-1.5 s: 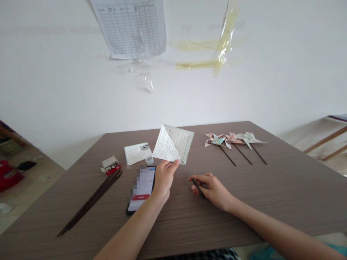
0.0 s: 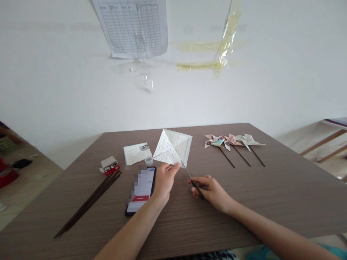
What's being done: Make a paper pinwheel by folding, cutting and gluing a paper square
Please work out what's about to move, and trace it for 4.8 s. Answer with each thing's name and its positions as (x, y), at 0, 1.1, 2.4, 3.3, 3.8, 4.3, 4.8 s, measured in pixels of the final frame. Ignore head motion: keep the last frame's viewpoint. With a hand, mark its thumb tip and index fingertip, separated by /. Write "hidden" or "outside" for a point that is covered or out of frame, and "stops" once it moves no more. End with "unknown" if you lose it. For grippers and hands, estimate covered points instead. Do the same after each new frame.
creased printed paper square: (173, 147) (174, 150) (176, 151) (177, 152) stops

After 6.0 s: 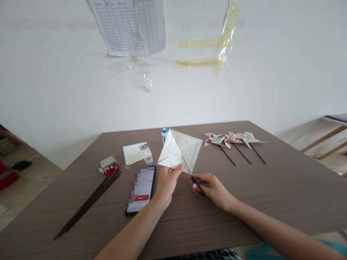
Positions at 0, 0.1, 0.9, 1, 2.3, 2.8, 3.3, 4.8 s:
creased printed paper square: (180, 151) (180, 151) (179, 151) (179, 151) (187, 159) (191, 165) (188, 161) (192, 159)
black-handled scissors: (194, 179) (194, 179) (194, 180) (194, 180) (209, 158) (206, 161) (203, 166) (204, 166)
left hand: (187, 163)/(184, 163) (187, 163)/(185, 163) (186, 163)/(184, 163) (186, 163)/(184, 163) (181, 171)/(183, 167) (183, 173)/(185, 171) (180, 158)/(177, 159) (191, 171)/(192, 168)
right hand: (189, 185)/(186, 185) (189, 185)/(186, 185) (189, 186)/(185, 184) (189, 186)/(185, 184) (208, 164)/(204, 156) (207, 167)/(201, 159) (202, 172)/(198, 166) (198, 172)/(198, 165)

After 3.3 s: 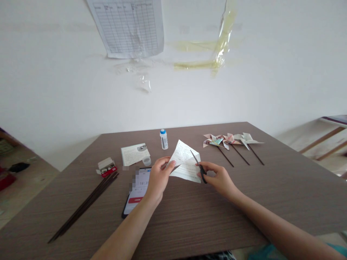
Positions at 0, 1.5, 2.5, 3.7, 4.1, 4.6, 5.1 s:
creased printed paper square: (185, 162) (189, 160) (176, 151) (169, 146) (172, 147) stops
black-handled scissors: (200, 167) (201, 167) (199, 170) (189, 182) stops
left hand: (177, 160)/(174, 161) (188, 172)/(189, 169) (182, 167)/(181, 171) (180, 163)/(177, 168) (182, 165)/(178, 170) stops
right hand: (199, 173)/(196, 167) (194, 173)/(195, 166) (192, 172)/(192, 168) (184, 189)/(180, 185) stops

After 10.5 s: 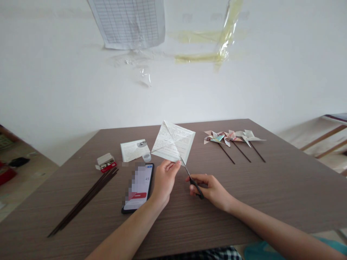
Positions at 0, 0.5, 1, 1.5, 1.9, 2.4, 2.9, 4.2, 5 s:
creased printed paper square: (173, 142) (175, 144) (177, 144) (176, 144) (177, 145) (179, 146) (177, 146) (181, 148) (181, 149)
left hand: (183, 160)/(181, 166) (185, 161)/(181, 168) (186, 163)/(182, 170) (186, 163)/(183, 169) (187, 164)/(183, 171) (182, 158)/(180, 160) (181, 157)/(176, 165) (183, 160)/(181, 159) (182, 160)/(181, 160)

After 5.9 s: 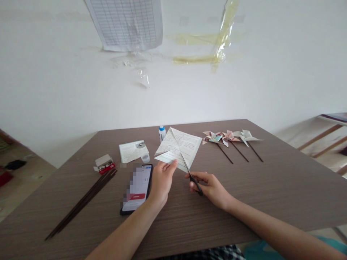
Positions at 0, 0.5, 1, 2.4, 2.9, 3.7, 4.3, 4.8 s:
creased printed paper square: (178, 149) (178, 151) (174, 148) (188, 161) (190, 154) stops
black-handled scissors: (191, 177) (191, 177) (190, 181) (206, 160) (207, 158) (210, 158) (208, 160) (206, 162)
left hand: (179, 159)/(178, 159) (180, 160)/(179, 161) (174, 156)/(174, 158) (178, 162)/(178, 166) (183, 166)/(182, 167) (185, 163)/(182, 162) (182, 164)/(181, 167) (185, 168)/(186, 171)
right hand: (186, 184)/(183, 181) (186, 184)/(183, 182) (186, 188)/(183, 186) (201, 165)/(202, 159) (199, 162)/(203, 157) (201, 159)/(207, 155) (196, 164)/(203, 158) (195, 165)/(201, 160)

